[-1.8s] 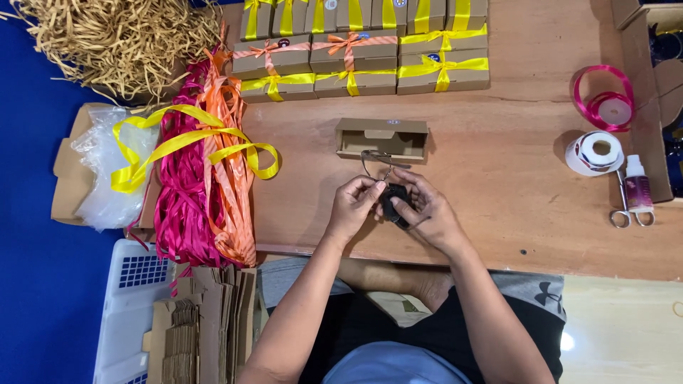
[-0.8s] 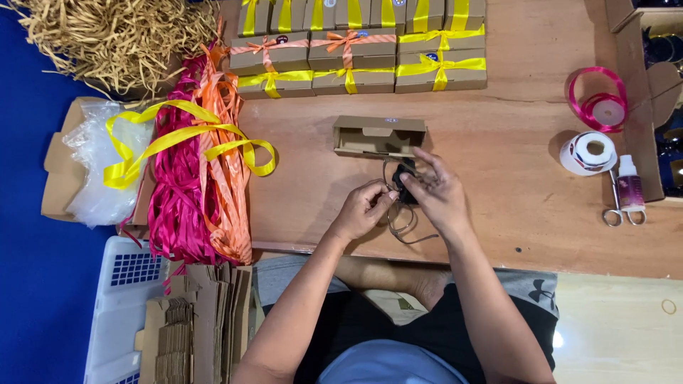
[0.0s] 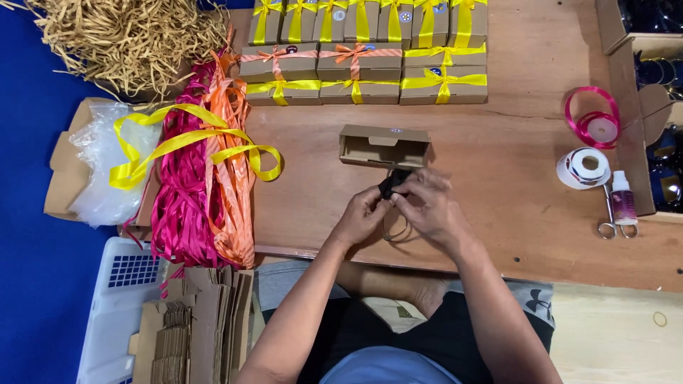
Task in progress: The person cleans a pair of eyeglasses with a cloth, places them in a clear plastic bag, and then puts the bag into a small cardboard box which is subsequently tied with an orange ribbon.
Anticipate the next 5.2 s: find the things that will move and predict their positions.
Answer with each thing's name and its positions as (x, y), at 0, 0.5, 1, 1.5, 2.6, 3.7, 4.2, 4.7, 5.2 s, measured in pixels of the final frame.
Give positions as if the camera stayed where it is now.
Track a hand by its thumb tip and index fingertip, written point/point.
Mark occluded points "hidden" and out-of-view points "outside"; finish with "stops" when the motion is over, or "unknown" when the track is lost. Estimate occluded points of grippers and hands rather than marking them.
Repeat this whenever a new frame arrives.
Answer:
eyeglasses: (395, 203) (396, 202) (394, 202) (393, 202) (391, 200) (390, 197) (378, 195) (383, 180) (402, 187)
black cleaning cloth: (395, 183) (401, 175) (400, 178) (402, 175) (398, 186) (404, 169) (408, 217) (517, 179) (517, 179)
left hand: (390, 199)/(392, 206) (393, 200)/(389, 208) (392, 199)/(387, 208) (392, 201)/(387, 207) (389, 200)/(387, 205) (387, 193)/(385, 202) (371, 183)/(371, 190) (379, 183)/(374, 193) (402, 188)/(395, 198)
right hand: (395, 191)/(395, 188) (408, 182)/(411, 177) (408, 184)/(415, 175) (399, 178)/(410, 162) (403, 195)/(398, 192) (417, 169)/(412, 161) (420, 211)/(407, 199) (463, 222)/(467, 195) (429, 188)/(425, 183)

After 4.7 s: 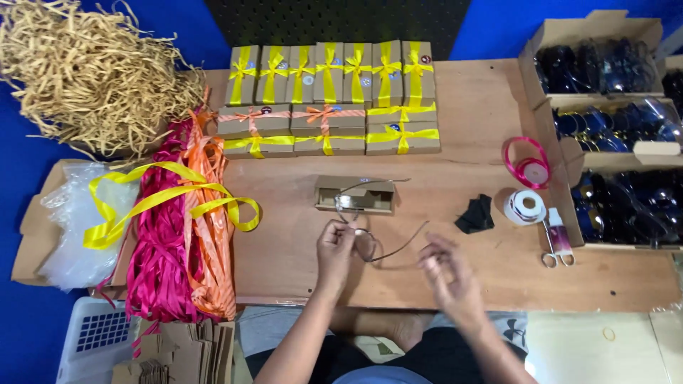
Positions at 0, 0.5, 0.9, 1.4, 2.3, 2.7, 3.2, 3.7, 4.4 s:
eyeglasses: (355, 224) (373, 233) (373, 240) (352, 223) (344, 230) (351, 219) (358, 221) (356, 226) (355, 227)
left hand: (352, 226)/(349, 236) (373, 232)/(368, 242) (371, 240)/(367, 244) (347, 220)/(347, 232) (309, 220)/(311, 219) (319, 211)/(319, 210) (254, 220)/(257, 217) (76, 223)/(61, 229) (87, 194)/(57, 206)
right hand: (428, 262)/(429, 237) (396, 234)/(392, 229) (442, 204)/(452, 176) (369, 256)/(366, 236) (373, 228)/(363, 219) (378, 212)/(369, 204) (386, 218)/(378, 210) (383, 221)/(375, 213) (384, 223)/(375, 214)

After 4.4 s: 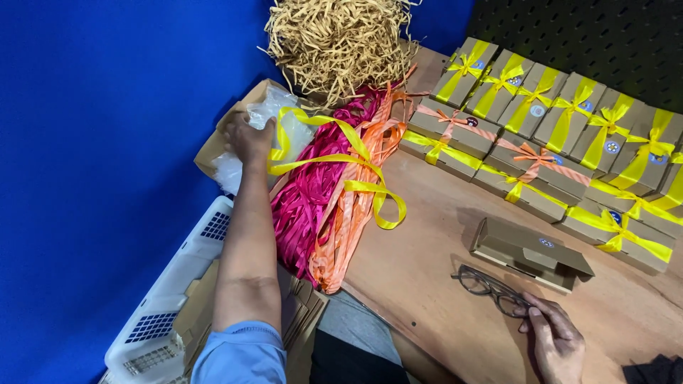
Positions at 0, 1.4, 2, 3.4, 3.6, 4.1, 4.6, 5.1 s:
eyeglasses: (493, 291) (493, 284) (502, 261) (517, 307) (508, 305) (503, 309) (492, 301) (482, 298)
clear plastic bag: hidden (484, 289) (486, 275) (471, 259) (469, 257) (469, 260) (475, 278) (475, 286)
left hand: (272, 116)/(248, 114) (496, 278)/(497, 276) (488, 305)/(479, 297) (471, 270)/(469, 277) (470, 269)/(467, 274) (472, 270)/(471, 272) (494, 291)/(486, 289) (501, 298)/(495, 283)
right hand: (533, 311)/(527, 295) (525, 310)/(518, 296) (523, 299)/(521, 282) (553, 346)/(546, 328) (538, 345)/(532, 328) (528, 346)/(520, 330) (521, 338)/(516, 322) (514, 328)/(511, 311)

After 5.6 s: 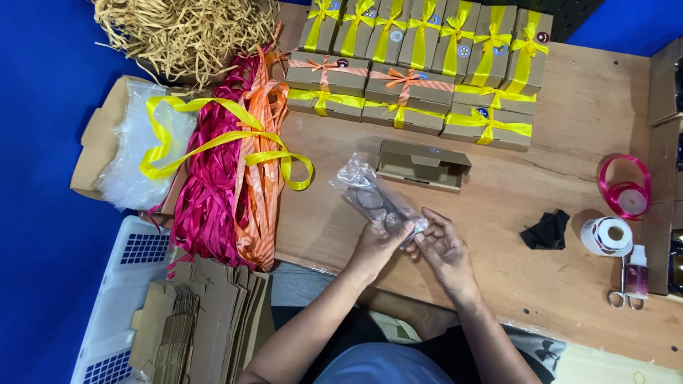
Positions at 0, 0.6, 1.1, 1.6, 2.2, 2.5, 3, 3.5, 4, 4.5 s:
eyeglasses: (382, 210) (389, 199) (399, 208) (403, 207) (420, 183) (425, 174) (427, 174) (424, 172) (425, 173) (430, 171)
clear plastic bag: (378, 199) (388, 196) (397, 208) (401, 204) (419, 182) (423, 174) (426, 174) (423, 172) (424, 173) (429, 171)
left hand: (422, 225)/(416, 224) (423, 222)/(421, 225) (394, 200)/(392, 190) (382, 188)/(379, 182) (392, 184)/(387, 168) (394, 184)/(394, 173) (399, 186)/(403, 173) (397, 187)/(402, 175) (397, 186)/(402, 174) (402, 184)/(399, 140)
right hand: (418, 239)/(424, 211) (413, 239)/(416, 224) (436, 221)/(432, 216) (448, 207)/(443, 197) (453, 189)/(457, 183) (452, 186)/(458, 173) (454, 191)/(453, 179) (447, 192)/(450, 185) (445, 192)/(454, 181) (456, 190)/(483, 155)

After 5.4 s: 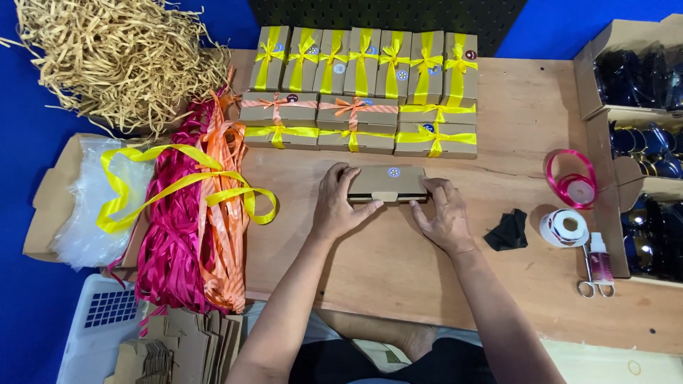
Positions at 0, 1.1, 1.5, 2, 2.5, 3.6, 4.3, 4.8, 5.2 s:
yellow satin ribbon: (182, 182) (182, 182) (182, 182) (182, 182) (182, 182) (172, 185) (117, 101) (178, 195) (171, 200)
left hand: (382, 206)/(360, 168) (375, 198)/(365, 185) (373, 192)/(376, 188) (371, 197)/(365, 191) (355, 198)/(347, 191) (360, 197)/(353, 192) (369, 196)/(365, 194) (349, 199)/(342, 193) (356, 197)/(349, 189)
right hand: (412, 200)/(422, 183) (414, 202)/(406, 196) (409, 207)/(394, 195) (412, 199)/(408, 194) (415, 199)/(418, 194) (207, 195)/(207, 190) (101, 119)/(89, 88) (151, 298)/(158, 292) (205, 199)/(190, 159)

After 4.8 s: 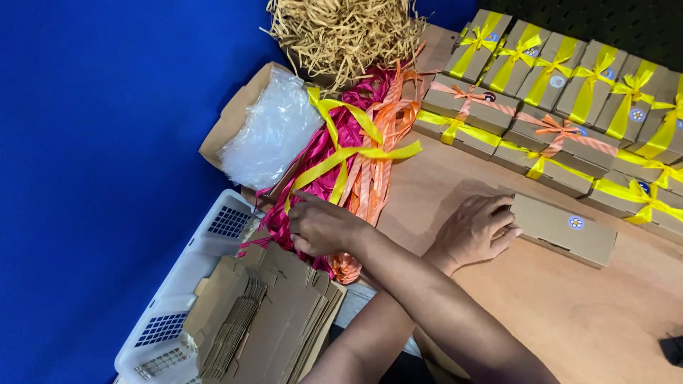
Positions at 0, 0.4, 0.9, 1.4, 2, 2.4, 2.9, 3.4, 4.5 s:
yellow satin ribbon: (339, 155) (334, 158) (329, 145) (332, 157) stops
orange striped ribbon: hidden hidden hidden hidden hidden (379, 153) (392, 124) (433, 73) (590, 276)
left hand: (517, 232)/(510, 222) (520, 232)/(514, 220) (524, 230)/(516, 220) (519, 230)/(514, 220) (517, 231)/(511, 220) (517, 230)/(513, 219) (520, 231)/(513, 219) (507, 231)/(505, 220) (513, 218)/(510, 209)
right hand: (292, 242)/(294, 237) (363, 169)/(366, 125) (377, 120)/(375, 71) (382, 161)/(392, 157) (380, 153)/(387, 148) (375, 151)/(389, 150) (389, 125)/(392, 126) (441, 93)/(430, 88) (643, 276)/(636, 267)

